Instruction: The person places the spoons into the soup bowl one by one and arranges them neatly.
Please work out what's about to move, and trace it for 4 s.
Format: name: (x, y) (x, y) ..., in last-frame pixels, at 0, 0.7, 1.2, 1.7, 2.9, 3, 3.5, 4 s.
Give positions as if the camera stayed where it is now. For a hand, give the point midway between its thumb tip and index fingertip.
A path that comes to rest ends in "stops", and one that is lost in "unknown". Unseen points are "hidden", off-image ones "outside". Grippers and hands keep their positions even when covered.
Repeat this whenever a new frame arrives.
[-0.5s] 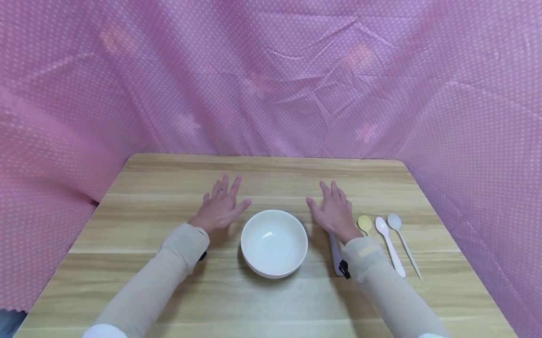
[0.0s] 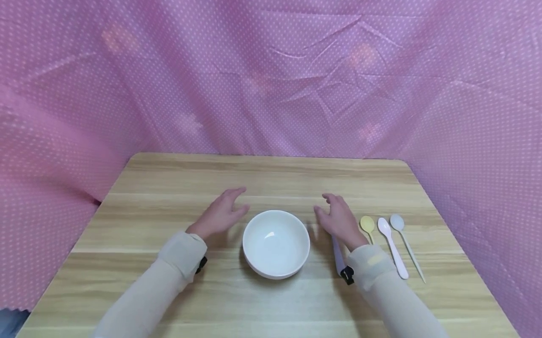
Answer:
left hand: (244, 197) (249, 215) (247, 229) (247, 230) (244, 234) stops
right hand: (315, 200) (330, 228) (337, 245) (335, 254) stops

